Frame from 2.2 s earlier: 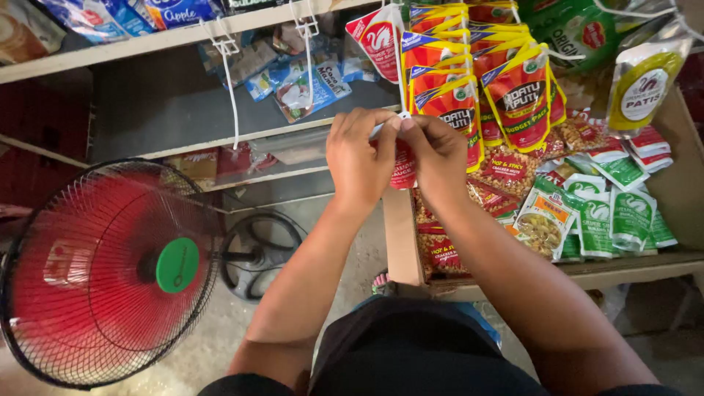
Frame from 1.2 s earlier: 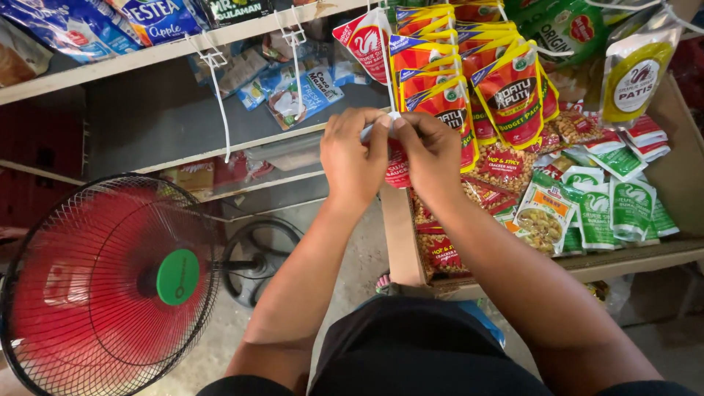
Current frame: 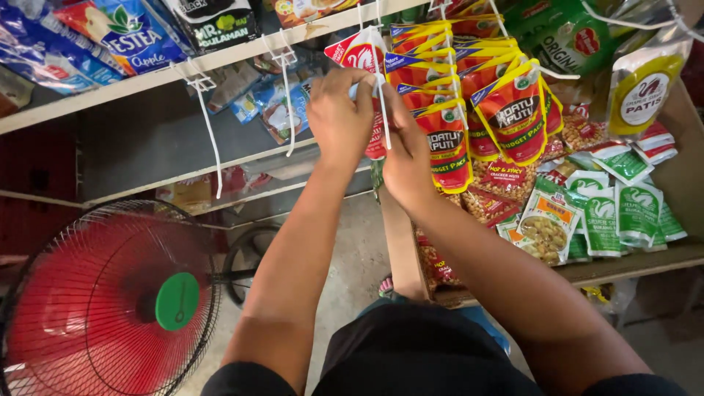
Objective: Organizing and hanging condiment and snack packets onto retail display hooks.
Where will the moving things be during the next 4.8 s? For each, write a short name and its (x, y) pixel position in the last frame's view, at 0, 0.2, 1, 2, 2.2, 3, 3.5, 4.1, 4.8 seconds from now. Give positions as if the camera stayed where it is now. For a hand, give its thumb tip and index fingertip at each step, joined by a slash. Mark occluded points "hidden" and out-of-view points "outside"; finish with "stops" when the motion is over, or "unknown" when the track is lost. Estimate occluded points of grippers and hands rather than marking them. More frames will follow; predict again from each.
red and white soy sauce pouch: (374, 123) (372, 114) (359, 106) (355, 64) stops
left hand: (368, 78)/(365, 80) (364, 73)/(362, 75) (347, 60)/(345, 61) (349, 100)/(347, 88) (358, 127)/(360, 120) (496, 201)/(495, 197) (543, 194)/(540, 194) (527, 175)/(508, 170) (541, 210)/(540, 216)
right hand: (384, 127)/(384, 85) (383, 126)/(382, 81) (401, 65)/(356, 58) (395, 83)/(352, 73) (408, 120)/(366, 108) (527, 202)/(509, 196) (554, 198)/(543, 195) (555, 200)/(541, 198) (558, 197)/(540, 205)

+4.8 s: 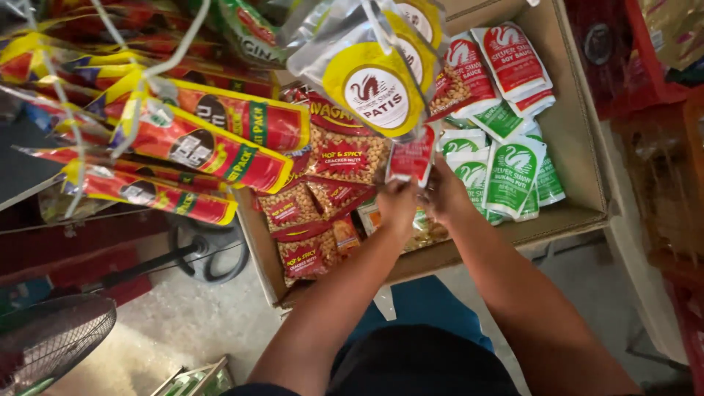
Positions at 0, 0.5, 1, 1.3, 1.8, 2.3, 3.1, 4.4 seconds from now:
red and white soy sauce pouch: (410, 158) (411, 191) (396, 206) (396, 211) (377, 216) (272, 250) (35, 286) (18, 269)
left hand: (415, 179)/(418, 185) (401, 233)/(399, 232) (387, 195)/(362, 189) (377, 191)/(379, 190) (357, 196)/(361, 188) (217, 267)/(223, 246) outside outside
right hand: (440, 157)/(423, 167) (412, 188)/(412, 183) (397, 211)/(388, 206) (391, 211)/(391, 203) (382, 200)/(371, 200) (282, 230)/(277, 225) outside outside

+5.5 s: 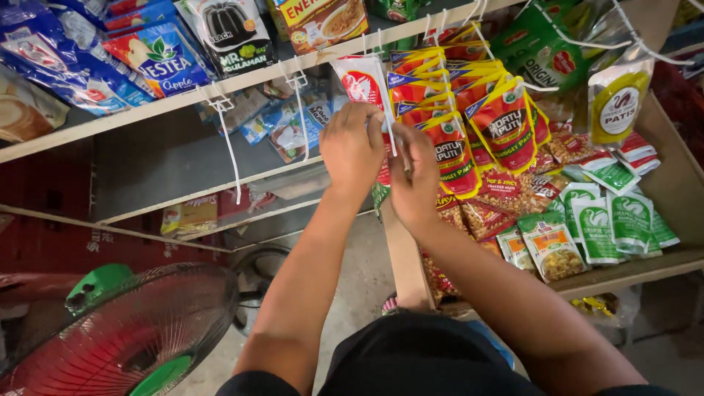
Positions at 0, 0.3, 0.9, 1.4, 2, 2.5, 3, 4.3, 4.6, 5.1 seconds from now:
red and white soy sauce pouch: (385, 152) (384, 133) (374, 115) (373, 108) (364, 95) stops
red and white soy sauce pouch: (594, 157) (594, 157) (594, 157) (594, 157) (594, 157) (594, 157) (594, 157) (571, 159) (577, 192) (563, 219)
left hand: (377, 116)/(375, 117) (378, 99)/(378, 100) (368, 75)/(367, 76) (367, 71)/(363, 74) (373, 137)/(377, 129) (444, 203)/(445, 195) (532, 217)/(538, 207) (546, 185)/(544, 187) (544, 219)/(546, 219) (544, 231)/(542, 232)
right hand: (396, 156)/(397, 127) (389, 135)/(392, 106) (372, 124)/(378, 83) (368, 117)/(372, 79) (376, 160)/(373, 136) (446, 216)/(439, 201) (530, 223)/(522, 217) (586, 203)/(573, 205) (586, 203)/(569, 204) (551, 231)/(546, 233)

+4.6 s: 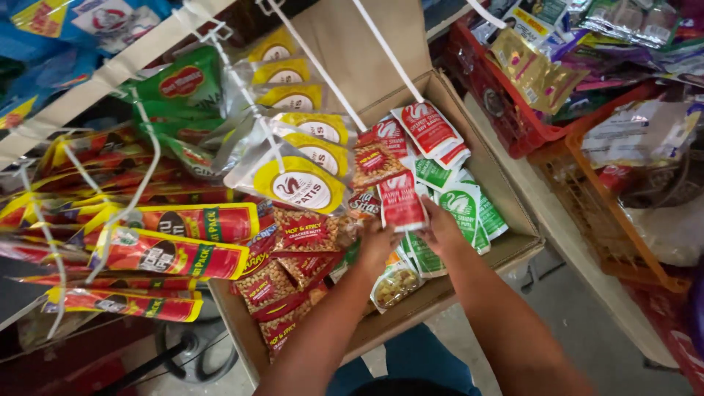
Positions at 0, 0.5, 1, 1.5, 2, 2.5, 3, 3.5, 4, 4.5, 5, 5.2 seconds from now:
red and white soy sauce pouch: (400, 200) (394, 234) (362, 269) (279, 332) (118, 390) outside outside (44, 388) (27, 360) (44, 328) (36, 316) (36, 320)
left hand: (393, 224)/(395, 222) (390, 244)/(392, 241) (366, 252)/(363, 241) (286, 303)/(284, 290) (98, 373)/(86, 365) outside outside outside outside outside outside outside
right hand: (424, 197)/(411, 201) (404, 234)/(402, 235) (374, 268)/(372, 260) (294, 286)/(293, 289) (143, 336)/(156, 336) (35, 351)/(52, 349) (42, 347)/(48, 345) (43, 337)/(48, 331) (31, 336)/(2, 333) (55, 307)/(11, 291) (40, 294)/(12, 265) (35, 306)/outside

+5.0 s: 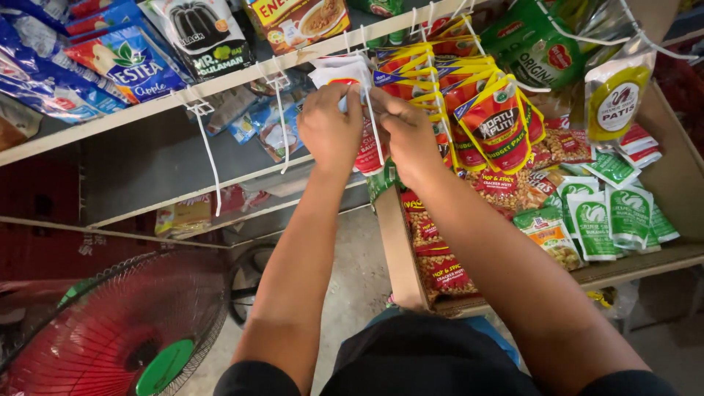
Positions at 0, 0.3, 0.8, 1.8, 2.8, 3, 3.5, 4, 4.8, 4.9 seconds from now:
red and white soy sauce pouch: (367, 134) (364, 138) (363, 134) (361, 98) stops
red and white soy sauce pouch: (636, 141) (636, 141) (636, 141) (636, 141) (636, 141) (624, 137) (619, 152) (602, 188) (582, 232) (575, 233)
left hand: (354, 90)/(349, 92) (348, 91)/(344, 92) (348, 89)/(342, 90) (454, 192)/(459, 179) (609, 167)/(595, 164) (609, 152)/(599, 165) (596, 179)/(592, 181) (582, 214)/(582, 205) (554, 230)/(542, 225) (553, 216)/(546, 214)
right hand: (380, 119)/(367, 92) (376, 124)/(357, 89) (372, 123)/(356, 87) (471, 194)/(456, 178) (629, 197)/(620, 190) (636, 205)/(624, 199) (639, 196)/(617, 194) (613, 198)/(594, 201) (582, 220)/(569, 215) (570, 219)/(558, 219)

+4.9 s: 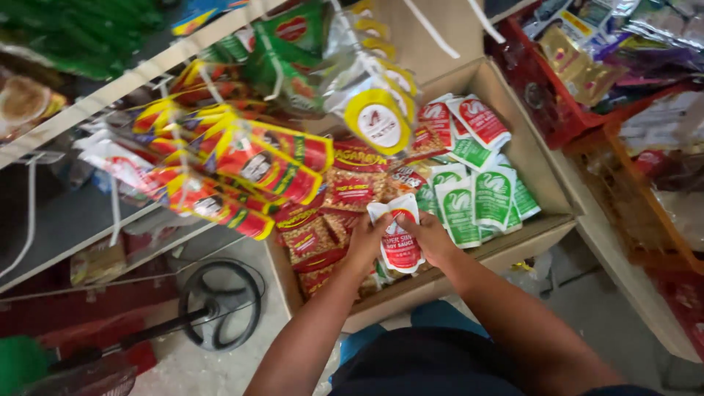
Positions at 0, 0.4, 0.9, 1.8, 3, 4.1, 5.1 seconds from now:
red and white soy sauce pouch: (398, 234) (349, 257) (217, 292) (118, 294) (117, 236) (123, 218) (102, 200)
left hand: (389, 216)/(390, 213) (340, 238)/(338, 230) (203, 281)/(210, 271) (82, 272)/(83, 264) (78, 201)/(82, 196) (84, 195)/(41, 187) (224, 252)/(219, 248)
right hand: (399, 219)/(394, 218) (357, 236)/(352, 243) (241, 266)/(243, 264) (130, 249)/(132, 249) (140, 222)/(106, 193) (128, 209)/(125, 171) (239, 248)/(238, 250)

